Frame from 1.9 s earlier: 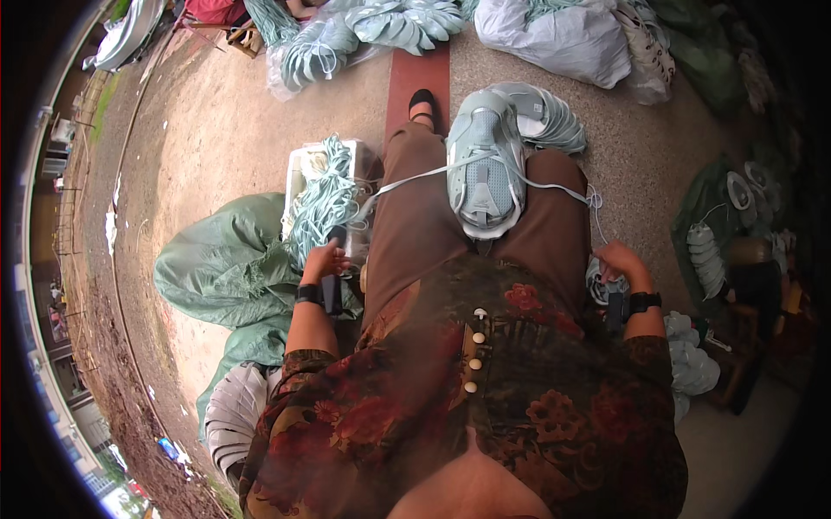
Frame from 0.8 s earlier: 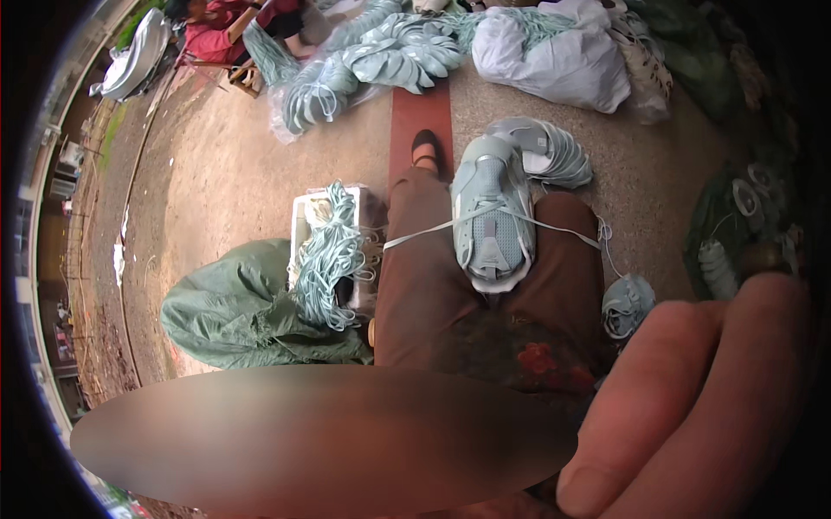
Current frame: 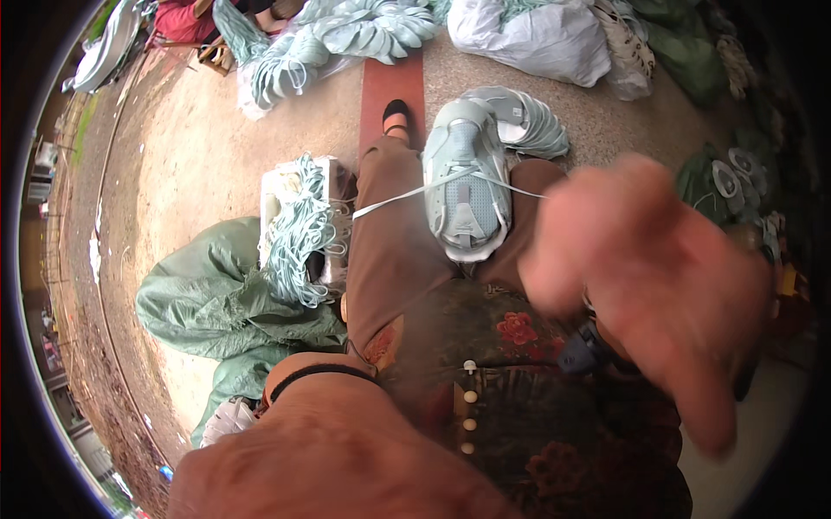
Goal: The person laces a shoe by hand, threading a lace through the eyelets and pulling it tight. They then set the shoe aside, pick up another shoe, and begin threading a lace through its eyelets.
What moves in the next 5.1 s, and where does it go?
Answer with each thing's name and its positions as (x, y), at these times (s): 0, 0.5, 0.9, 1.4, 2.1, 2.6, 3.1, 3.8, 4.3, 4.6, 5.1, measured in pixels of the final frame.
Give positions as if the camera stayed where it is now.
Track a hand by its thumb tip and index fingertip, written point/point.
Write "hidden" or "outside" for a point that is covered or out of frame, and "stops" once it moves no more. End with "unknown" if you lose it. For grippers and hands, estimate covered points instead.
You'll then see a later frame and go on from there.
light blue mesh shoe upper: (466, 180) (466, 180) (464, 175) (469, 171) (461, 172) (461, 172) (461, 172) (461, 171) (459, 173) (463, 170) (459, 156)
light blue flat shoelace: (465, 174) (464, 168) (462, 164) (468, 162) (466, 162) (461, 161) (452, 160) (462, 163) (460, 165) (463, 165) (465, 160)
left hand: outside (431, 208)/(435, 196) (430, 184)/(438, 173) (456, 194)/(444, 180) (406, 182)/(405, 183) (249, 265)/(250, 265) (244, 320)/(242, 326) (433, 182)/(425, 193) (428, 186)/(418, 197) (443, 180)/(437, 195) (485, 182)/(482, 178)
right hand: (708, 446)/(611, 284) (503, 190)/(501, 163) (500, 183)/(494, 170) (495, 176)/(494, 162) (534, 173)/(532, 175) (680, 229)/(680, 227) (687, 269)/(687, 272) (486, 157)/(498, 164) (487, 159)/(491, 163) (486, 156)/(491, 161) (496, 185)/(495, 173)

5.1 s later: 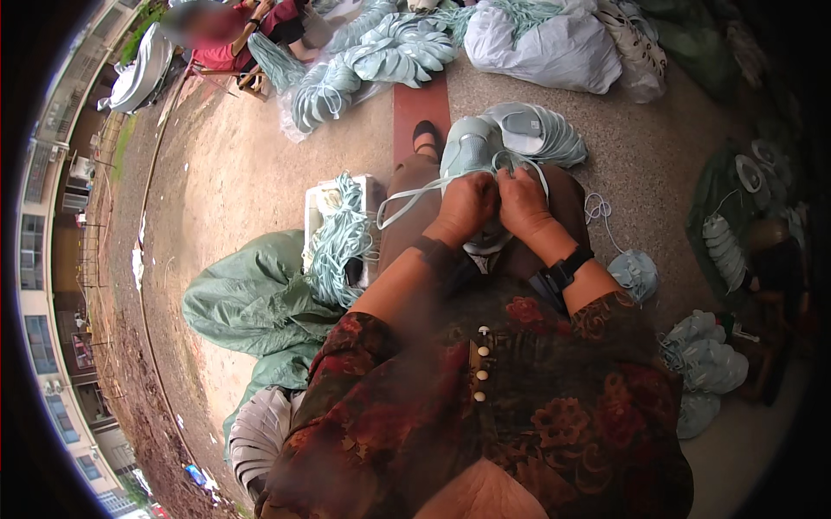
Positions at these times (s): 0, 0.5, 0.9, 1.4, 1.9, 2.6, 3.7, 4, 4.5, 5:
light blue flat shoelace: (478, 174) (478, 171) (484, 172) (462, 176) (462, 173) (460, 173) (485, 163) (479, 180) (479, 184) (479, 177)
left hand: (493, 191)/(491, 187) (491, 189)/(487, 185) (471, 206)/(468, 203) (446, 188)/(444, 191) (453, 177)/(449, 174) (464, 191)/(457, 192) (483, 190)/(474, 188) (378, 204)/(379, 203) (378, 215)/(380, 209) (449, 185)/(450, 182)
right hand: (506, 194)/(505, 184) (508, 189)/(500, 177) (508, 186)/(507, 178) (472, 189)/(470, 183) (472, 189)/(468, 178) (469, 180)/(470, 180) (532, 138)/(532, 138) (624, 172)/(631, 179) (578, 179)/(581, 181) (508, 165)/(510, 162)

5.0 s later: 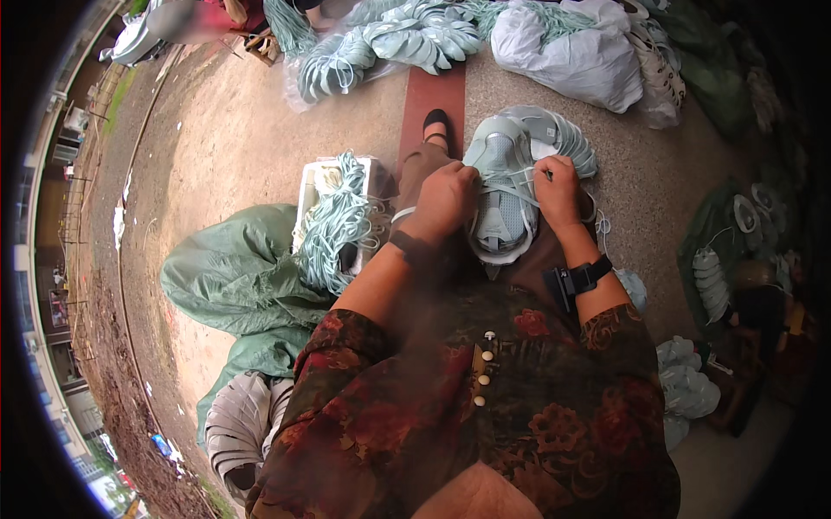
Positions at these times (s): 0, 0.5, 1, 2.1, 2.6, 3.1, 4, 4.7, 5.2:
light blue flat shoelace: (503, 182) (501, 181) (501, 179) (500, 184) (497, 187) (500, 189) (517, 208) (507, 193) (501, 193)
left hand: (471, 185)/(471, 183) (480, 189)/(483, 174) (476, 178)/(477, 170) (480, 177)/(478, 181) (402, 176)/(402, 173) (477, 201)/(472, 190) (500, 192)/(492, 188) (451, 170)/(440, 184) (314, 252)/(330, 249)
right hand: (533, 174)/(536, 171) (525, 185)/(526, 182) (529, 171)/(527, 170) (521, 183)/(533, 195) (593, 189)/(595, 185) (539, 198)/(535, 181) (574, 225)/(580, 233) (629, 263)/(632, 267) (630, 239)/(631, 245)

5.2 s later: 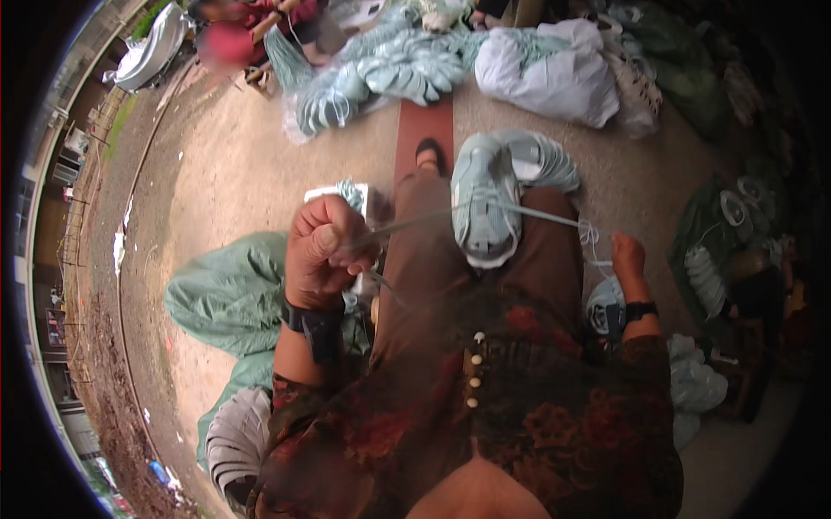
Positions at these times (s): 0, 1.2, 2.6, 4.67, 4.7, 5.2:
light blue flat shoelace: (486, 200) (487, 200) (486, 196) (482, 193) (481, 194) (466, 188)
left hand: (331, 227)/(342, 232) (387, 222)/(388, 221) (460, 223)/(456, 224) (467, 212)/(462, 199) (465, 211)/(460, 199) (460, 205)/(461, 203)
right hand: (614, 241)/(617, 246) (571, 205)/(570, 202) (516, 211)/(525, 216) (506, 203)/(506, 197) (499, 205)/(499, 199) (467, 206)/(466, 202)

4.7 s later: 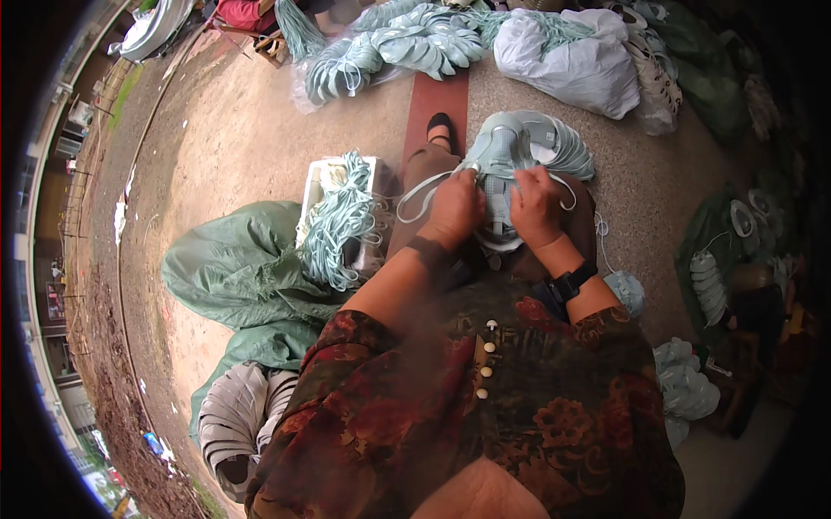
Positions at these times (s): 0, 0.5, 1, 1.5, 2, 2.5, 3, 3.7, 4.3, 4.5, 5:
light blue mesh shoe upper: (499, 182) (502, 165) (503, 173) (500, 165) (502, 175) (503, 184) stops
light blue flat shoelace: (497, 174) (481, 166) (505, 178) stops
left hand: (479, 190)/(475, 177) (474, 184)/(476, 181) (508, 205)/(512, 192) (517, 190)/(518, 186) (491, 215)/(489, 212) (483, 195)/(482, 192) (487, 193)/(483, 192) (485, 192)/(483, 195) (484, 195)/(485, 196) (480, 196)/(483, 197) (487, 185)/(487, 185)
right hand: (516, 187)/(517, 181) (481, 186)/(481, 181) (524, 198)/(529, 198) (526, 189)/(528, 187) (511, 208)/(510, 200) (526, 208)/(527, 218) (528, 203)/(528, 212) stops

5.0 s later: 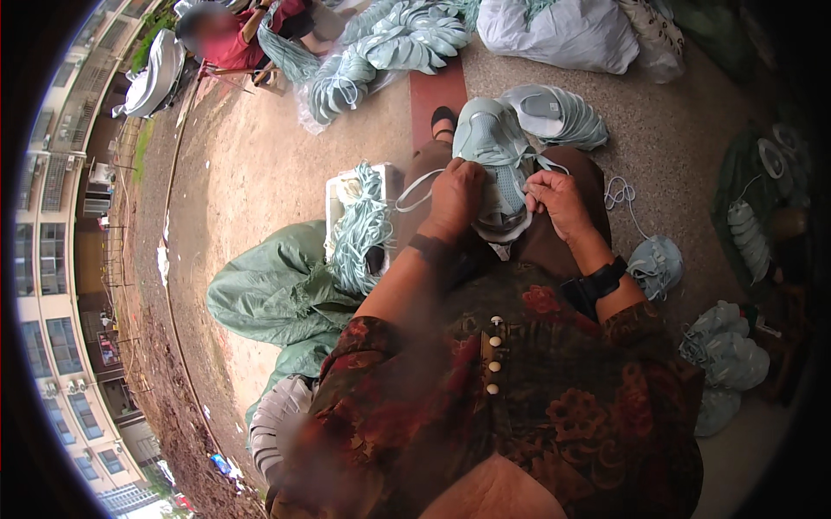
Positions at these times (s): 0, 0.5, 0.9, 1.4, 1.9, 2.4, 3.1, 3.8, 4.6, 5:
light blue flat shoelace: (497, 161) (502, 159) (494, 161) (485, 161) (484, 162) (489, 161) (493, 159) (490, 162) (498, 180) (493, 164)
left hand: (478, 176)/(478, 175) (498, 179)/(496, 174) (504, 188)/(501, 185) (486, 207)/(488, 211) (483, 204)/(484, 207) (480, 184)/(481, 174) (484, 181)/(480, 176) (457, 163)/(455, 168) (419, 194)/(404, 180) (473, 172)/(468, 172)
right hand: (529, 186)/(525, 192) (530, 185)/(525, 189) (520, 176)/(520, 182) (507, 178)/(510, 179) (508, 182)/(511, 180) (506, 180)/(506, 180) (505, 180)/(505, 176) (490, 193)/(489, 189) (581, 178)/(585, 172) (515, 163)/(516, 161)

